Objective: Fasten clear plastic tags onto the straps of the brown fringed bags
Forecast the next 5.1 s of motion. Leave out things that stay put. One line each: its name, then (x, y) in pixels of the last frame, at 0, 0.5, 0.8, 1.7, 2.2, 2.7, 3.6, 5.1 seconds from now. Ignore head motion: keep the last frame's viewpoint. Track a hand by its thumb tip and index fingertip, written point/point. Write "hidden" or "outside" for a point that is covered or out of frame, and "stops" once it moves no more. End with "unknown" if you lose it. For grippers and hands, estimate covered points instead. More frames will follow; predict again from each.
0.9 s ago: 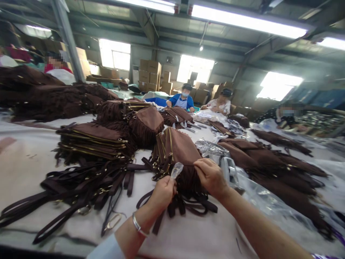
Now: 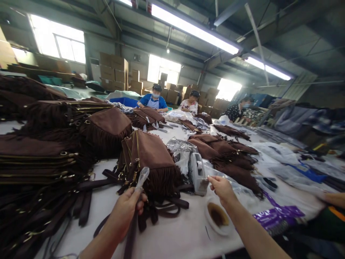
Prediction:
brown strap in a clear plastic sleeve: (135, 212) (134, 212) (132, 209) (134, 215) (138, 206) (136, 219) (144, 225) hidden
left hand: (144, 188)/(143, 194) (144, 188)/(145, 195) (140, 188)/(141, 200) (134, 198)/(134, 195) (134, 195)/(139, 199) (140, 197)/(142, 201) (142, 201)/(145, 211) (138, 191)/(137, 188)
right hand: (208, 177)/(208, 180) (206, 184)/(205, 189) (207, 189)/(207, 193) (134, 193)/(137, 196) (140, 194)/(137, 196) (146, 195)/(146, 191) (144, 197)/(138, 202) unknown

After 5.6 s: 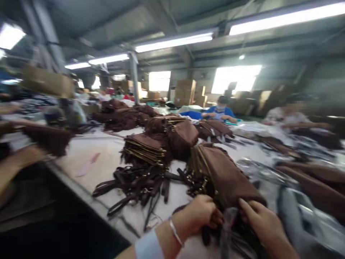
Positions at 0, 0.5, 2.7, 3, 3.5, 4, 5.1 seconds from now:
small clear plastic sleeve: hidden hidden outside (259, 229) (226, 221) (229, 227) (224, 227)
left hand: (220, 205)/(220, 211) (227, 208)/(225, 211) unknown

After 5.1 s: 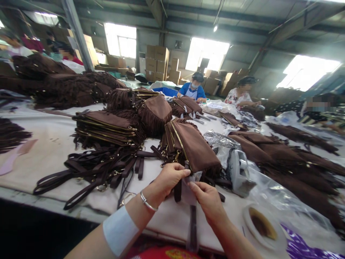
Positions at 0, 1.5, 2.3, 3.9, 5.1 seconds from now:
brown fringed bag: (197, 149) (194, 145) (191, 141) (200, 149) (192, 145)
small clear plastic sleeve: (190, 189) (182, 169) (180, 165) (186, 164) (182, 168)
left hand: (192, 171)/(186, 174) (188, 161)/(184, 168) (183, 164)/(186, 168) (191, 164)/(185, 173) (178, 172)/(180, 175)
right hand: (190, 183)/(187, 186) (194, 168)/(190, 163) (185, 162)/(181, 161) unknown

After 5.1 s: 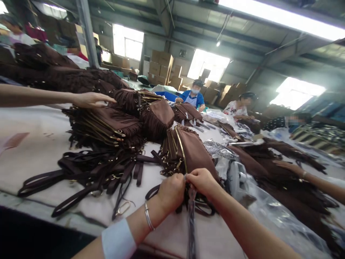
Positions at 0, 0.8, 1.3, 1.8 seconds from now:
right hand: (186, 176)/(190, 184) (186, 180)/(188, 188) (187, 180)/(187, 186) (185, 184)/(185, 190)

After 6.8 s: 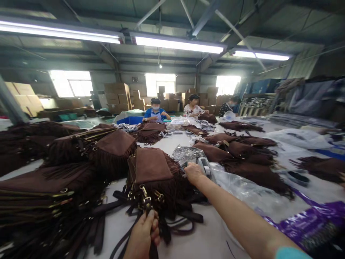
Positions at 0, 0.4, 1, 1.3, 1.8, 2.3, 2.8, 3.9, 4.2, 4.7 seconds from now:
brown strap with a gold clasp: (150, 230) (151, 237) (143, 244) (142, 245) (141, 249) (137, 234) (143, 213) (149, 209) (154, 208) (156, 223)
long clear plastic sleeve: hidden (178, 231) (163, 251) (165, 251) (162, 256) outside outside outside outside outside
left hand: (155, 209)/(156, 216) (157, 212)/(161, 211) (159, 224)/(155, 230) (159, 225)/(154, 231) (157, 225)/(151, 231) (140, 224)/(146, 228) (145, 211)/(146, 216) (152, 207)/(153, 210) (160, 209)/(160, 212) (145, 192)/(147, 194)
right hand: (189, 171)/(187, 173) (168, 208)/(169, 212) (154, 214)/(158, 216) (155, 213)/(160, 215) (157, 212)/(159, 217) (157, 230)/(166, 237) (161, 233)/(167, 241) (164, 232)/(166, 237) (164, 228)/(163, 228) (156, 222)/(158, 229)

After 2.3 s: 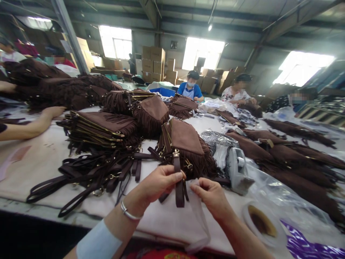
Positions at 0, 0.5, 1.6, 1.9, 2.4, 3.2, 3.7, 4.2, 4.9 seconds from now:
brown strap with a gold clasp: (178, 181) (183, 169) (189, 168) (192, 169) (189, 181) (185, 186) (187, 186) (181, 184) (167, 186)
long clear plastic sleeve: (199, 214) (205, 218) (207, 218) (206, 217) (204, 213) (190, 199) (190, 194) (182, 187) (166, 184)
left hand: (184, 176)/(184, 181) (186, 168)/(185, 172) (194, 168)/(192, 170) (198, 172)/(196, 175) (181, 154)/(183, 157) (182, 156)/(179, 157) (181, 160)/(181, 163) (172, 152)/(175, 156) (174, 158)/(173, 163)
right hand: (191, 186)/(196, 194) (194, 189)/(196, 197) (196, 190)/(195, 194) (199, 188)/(194, 187) (192, 180)/(189, 186) (180, 181)/(181, 188) (182, 164)/(180, 174) (178, 179)/(178, 184) (164, 195)/(167, 198)

